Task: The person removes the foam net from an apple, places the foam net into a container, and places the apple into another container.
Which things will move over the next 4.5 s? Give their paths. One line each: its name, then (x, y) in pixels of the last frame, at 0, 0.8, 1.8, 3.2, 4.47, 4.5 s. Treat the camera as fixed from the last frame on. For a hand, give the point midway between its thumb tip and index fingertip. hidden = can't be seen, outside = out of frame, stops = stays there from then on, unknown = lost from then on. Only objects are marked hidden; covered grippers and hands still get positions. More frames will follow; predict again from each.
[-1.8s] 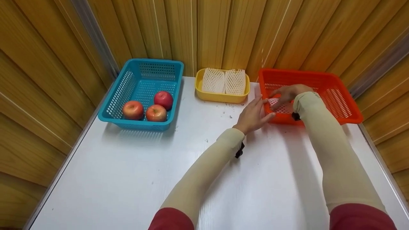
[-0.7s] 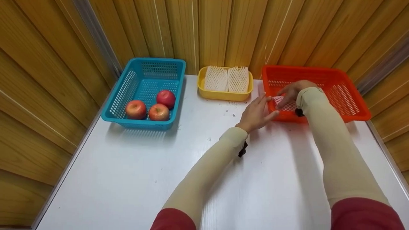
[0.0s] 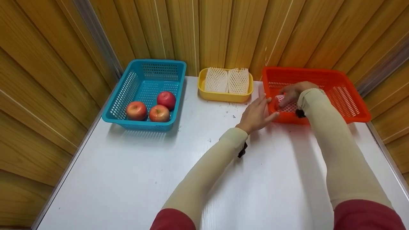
red apple: (285, 102) (288, 95) (289, 84) (288, 81) (262, 85) (262, 85)
white foam net: (286, 103) (291, 95) (290, 83) (290, 80) (264, 84) (264, 84)
left hand: (278, 108) (279, 108) (277, 107) (252, 102) (214, 102) (214, 102)
right hand: (282, 100) (286, 93) (289, 85) (288, 83) (263, 87) (262, 87)

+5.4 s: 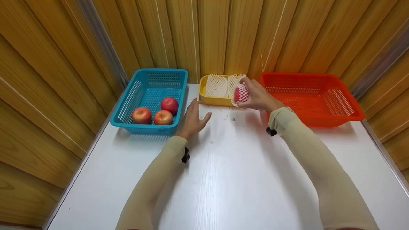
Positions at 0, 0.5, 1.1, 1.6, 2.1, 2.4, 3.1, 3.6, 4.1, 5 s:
red apple: (242, 95) (231, 100) (222, 106) (215, 109) (214, 111) stops
white foam net: (243, 94) (233, 99) (223, 105) (216, 109) stops
right hand: (241, 96) (231, 101) (223, 108) (216, 111) (215, 112) (215, 113) (215, 111) (214, 111) (215, 112) (222, 111)

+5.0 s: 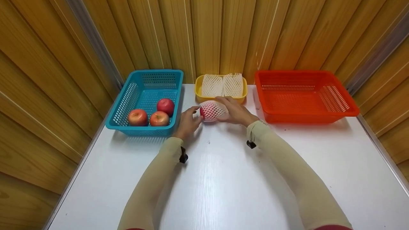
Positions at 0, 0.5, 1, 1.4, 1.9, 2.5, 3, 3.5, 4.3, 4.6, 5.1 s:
red apple: (208, 112) (208, 112) (208, 112) (209, 111) (209, 111) (206, 112) (201, 114) stops
white foam net: (213, 111) (215, 111) (219, 112) (220, 111) (219, 111) (212, 112) (213, 112) (213, 108) (218, 88) (219, 81) (222, 70)
right hand: (219, 111) (226, 111) (230, 112) (230, 113) (228, 113) (223, 114) (224, 112) (226, 105) (230, 90) (230, 86) (233, 77)

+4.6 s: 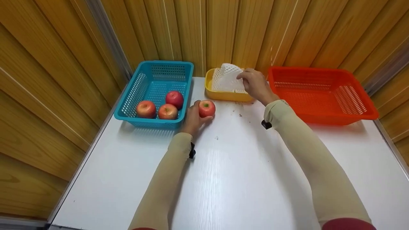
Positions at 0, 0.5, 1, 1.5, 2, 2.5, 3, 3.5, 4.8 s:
white foam net: (231, 76) (235, 65) (238, 71) (242, 77) (244, 77) (244, 77) (241, 76) hidden (245, 79)
right hand: (242, 82) (245, 72) (245, 77) (247, 84) (245, 87) (245, 88) (236, 83) unknown

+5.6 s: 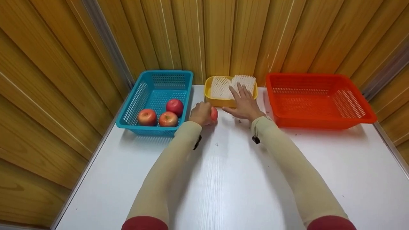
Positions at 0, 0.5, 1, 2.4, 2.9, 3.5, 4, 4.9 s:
red apple: (213, 114) (212, 104) (205, 96) (165, 88) (154, 92) (149, 94) (153, 96) (158, 103)
left hand: (217, 119) (215, 110) (209, 100) (171, 91) (161, 93) (155, 96) (159, 97) (163, 103)

